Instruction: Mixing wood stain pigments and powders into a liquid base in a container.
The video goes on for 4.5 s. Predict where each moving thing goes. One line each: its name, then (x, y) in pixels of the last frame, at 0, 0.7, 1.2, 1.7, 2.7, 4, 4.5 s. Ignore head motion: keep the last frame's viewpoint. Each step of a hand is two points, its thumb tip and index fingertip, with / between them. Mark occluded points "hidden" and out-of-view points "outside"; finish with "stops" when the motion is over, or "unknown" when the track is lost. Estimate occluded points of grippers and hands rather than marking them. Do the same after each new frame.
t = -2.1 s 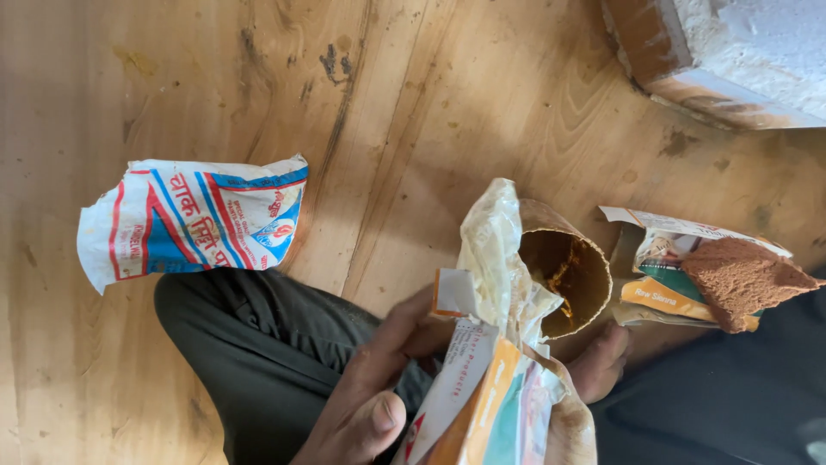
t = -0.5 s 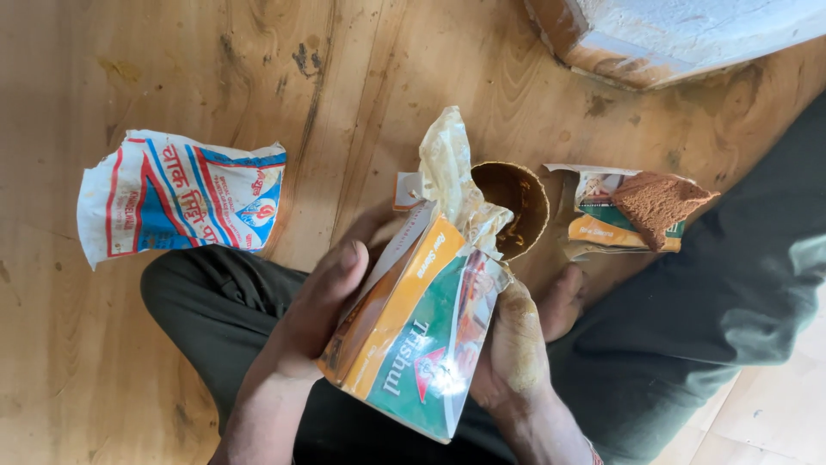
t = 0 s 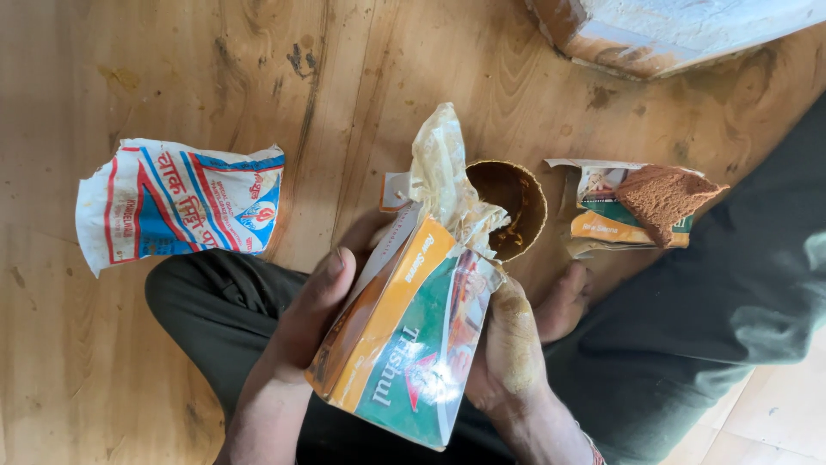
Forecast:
green and orange Trishul pigment box with plastic liner: (413, 316) (401, 329) (397, 274) (338, 211) (355, 206) (325, 158) (322, 164)
round stained mixing can: (507, 208) (507, 208) (507, 208) (507, 208) (507, 208) (507, 208) (488, 216)
left hand: (339, 255)/(412, 211) (335, 286)/(396, 211) (389, 310)/(373, 198) (360, 214)/(325, 171) (341, 195)/(338, 191) (328, 190)/(294, 162) (299, 216)/(240, 183)
right hand: (494, 274)/(456, 254) (480, 281)/(448, 267) (427, 285)/(445, 256) (364, 208)/(371, 175) (361, 249)/(357, 214) (469, 251)/(492, 219) (473, 265)/(496, 232)

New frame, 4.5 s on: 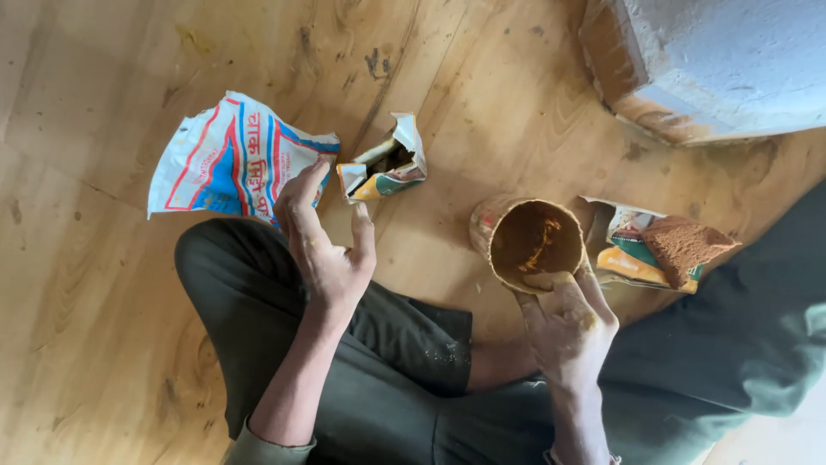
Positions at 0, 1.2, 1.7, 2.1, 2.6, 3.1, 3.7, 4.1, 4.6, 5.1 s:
round stained mixing can: (532, 243) (538, 251) (536, 247) (546, 247) (536, 255) (532, 259) (527, 255) (534, 252) (550, 257) (550, 257)
left hand: (357, 210)/(318, 167) (428, 232)/(428, 200) (430, 232)/(427, 198) (429, 229)/(425, 197) (431, 228)/(434, 206) (425, 235)/(436, 203) (429, 243)/(443, 204) (430, 246)/(440, 204) (506, 340)/(489, 277) outside
right hand: (515, 285)/(545, 258) (512, 289)/(538, 282) (510, 289)/(539, 276) (515, 285)/(548, 270) (517, 299)/(539, 284) (514, 294)/(552, 264) (509, 291)/(537, 268) (515, 293)/(548, 264) (607, 343)/(654, 301) outside/(747, 399)

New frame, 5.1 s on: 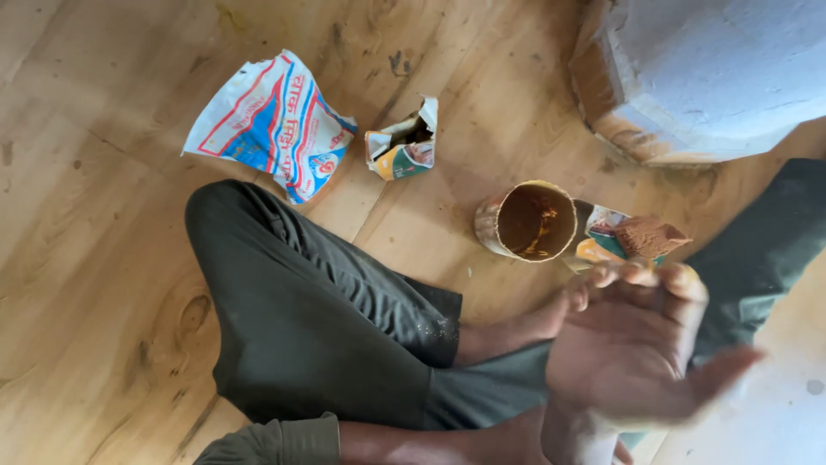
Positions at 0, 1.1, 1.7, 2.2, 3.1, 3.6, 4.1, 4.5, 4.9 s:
round stained mixing can: (530, 221) (530, 221) (530, 221) (530, 221) (530, 221) (530, 221) (530, 221) (530, 221) (507, 209)
left hand: outside/(592, 455) (615, 390)/(597, 378) (587, 382)/(599, 367) (593, 390)/(600, 378) (585, 401)/(586, 394) (581, 407)/(576, 395) (582, 407)/(583, 393) (485, 252)/(457, 175) (498, 247)/(492, 163)
right hand: (747, 325)/(670, 284) (711, 216)/(655, 190) (737, 231)/(688, 209) (745, 236)/(697, 211) (744, 240)/(691, 217) (716, 241)/(664, 219) (698, 243)/(652, 223) (556, 204)/(559, 198) (507, 221)/(509, 222)

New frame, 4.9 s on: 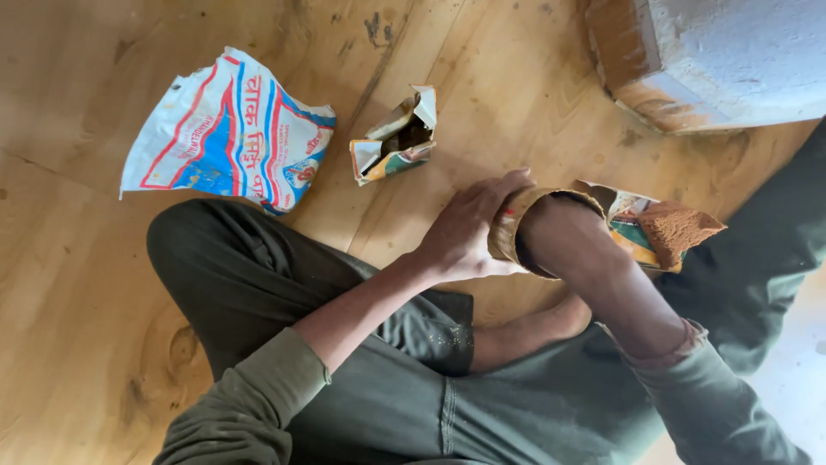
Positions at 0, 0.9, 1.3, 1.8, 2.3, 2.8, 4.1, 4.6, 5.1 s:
round stained mixing can: (542, 232) (546, 237) (544, 233) (546, 224) (551, 226) (552, 226) (558, 242) stops
right hand: (537, 234)/(539, 234) (530, 240)/(532, 238) (534, 254)/(535, 251) (535, 263)/(537, 259) (519, 256)/(520, 252) (518, 258)/(519, 253) (542, 241)/(542, 238) (619, 291)/(598, 261) (551, 252)/(541, 230)

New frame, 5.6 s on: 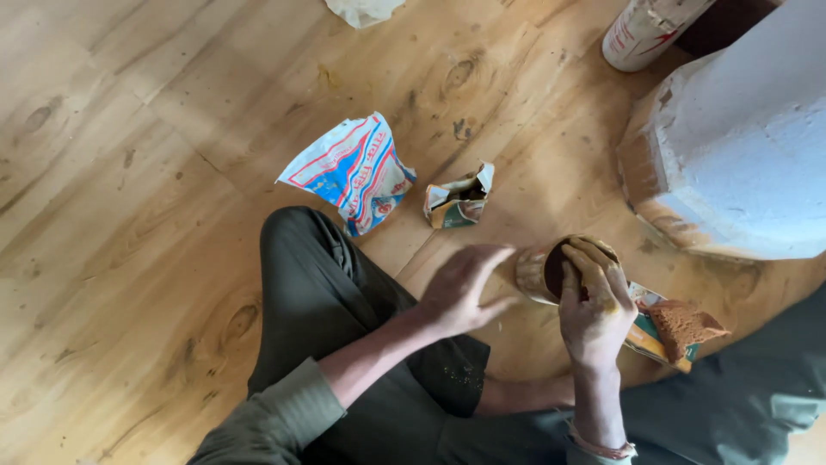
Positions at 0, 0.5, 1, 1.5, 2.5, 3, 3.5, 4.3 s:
green and orange Trishul pigment box with plastic liner: (460, 200) (468, 177) (485, 146) stops
white, blue and red chalk powder bag: (351, 171) (351, 171) (351, 171) (380, 174) (458, 216) (466, 263) (473, 272) (490, 265)
left hand: (510, 297)/(499, 241) (468, 204)/(446, 173) (378, 201)/(310, 170) (363, 174)/(363, 166) (427, 216)/(426, 202) (434, 255)/(436, 239) (477, 248)/(478, 230) (585, 218)/(540, 217)
right hand: (569, 262)/(570, 248) (560, 263)/(565, 248) (554, 267)/(562, 251) (554, 270)/(569, 252) (559, 270)/(598, 244) (475, 318)/(469, 300) (504, 328)/(481, 280) (498, 322)/(468, 305)

